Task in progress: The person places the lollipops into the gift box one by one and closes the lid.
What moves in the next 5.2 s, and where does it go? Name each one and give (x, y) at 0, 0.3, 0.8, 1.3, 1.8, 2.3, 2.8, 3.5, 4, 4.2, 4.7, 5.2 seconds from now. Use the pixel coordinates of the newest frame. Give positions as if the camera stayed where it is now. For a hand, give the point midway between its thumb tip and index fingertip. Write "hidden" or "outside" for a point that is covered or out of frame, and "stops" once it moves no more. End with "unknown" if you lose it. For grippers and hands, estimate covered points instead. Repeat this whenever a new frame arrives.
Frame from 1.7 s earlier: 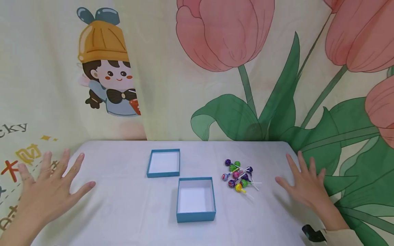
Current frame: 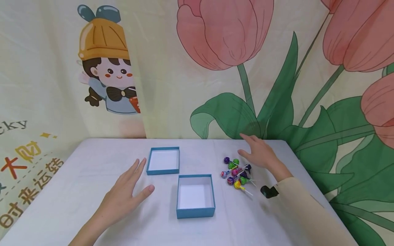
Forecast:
purple lollipop: (227, 161) (227, 161) (227, 161) (227, 161) (226, 160) (226, 160) (225, 158) (213, 155) (202, 160) (195, 166) (188, 178) (186, 184)
left hand: (142, 171) (151, 175) (162, 180) (168, 185) (170, 188) stops
right hand: (229, 142) (223, 144) (219, 148) (216, 153) (215, 157) (214, 159) (213, 157) (203, 155) (192, 161) (185, 166) (178, 177) (175, 182)

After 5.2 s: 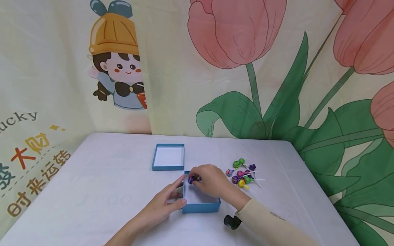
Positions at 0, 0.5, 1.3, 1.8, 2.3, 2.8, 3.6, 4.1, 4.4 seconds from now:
right hand: (181, 178) (180, 178) (178, 180) (178, 179) (181, 179) (206, 162) (224, 158) (224, 162) (224, 163)

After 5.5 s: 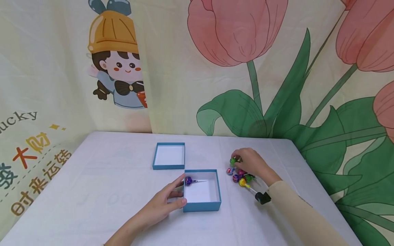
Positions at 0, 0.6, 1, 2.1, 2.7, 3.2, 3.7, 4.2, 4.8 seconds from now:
green lollipop: (233, 161) (217, 163) (207, 167) (193, 182) (190, 186) stops
right hand: (221, 161) (206, 164) (196, 168) (183, 182) (180, 184) stops

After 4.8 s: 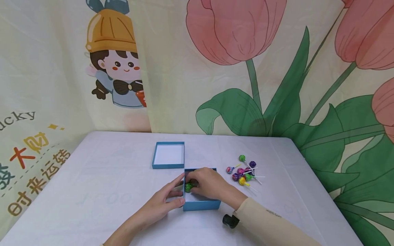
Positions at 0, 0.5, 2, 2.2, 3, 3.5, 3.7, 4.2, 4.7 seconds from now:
green lollipop: (242, 159) (242, 159) (242, 158) (242, 157) (238, 155) (227, 155) (220, 157) (207, 168) (200, 175)
right hand: (178, 184) (197, 170) (230, 156) (230, 157) (225, 155) (214, 156) (208, 158) (196, 167) (190, 174)

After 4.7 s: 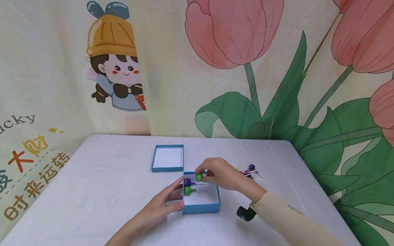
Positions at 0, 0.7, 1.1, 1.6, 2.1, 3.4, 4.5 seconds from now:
green lollipop: (199, 178) (193, 188) (190, 193) (188, 197) stops
right hand: (188, 177) (183, 187) (180, 192) (178, 195) (177, 195) (202, 169) (216, 169)

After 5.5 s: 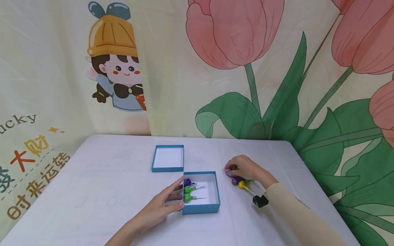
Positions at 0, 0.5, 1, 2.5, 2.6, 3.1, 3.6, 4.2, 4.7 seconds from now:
pink and blue lollipop: (228, 172) (223, 164) (212, 166) (190, 198) (189, 199) (187, 202) stops
right hand: (216, 171) (212, 165) (200, 168) (178, 197) (178, 199) (178, 201) (178, 201) (185, 191) (210, 166)

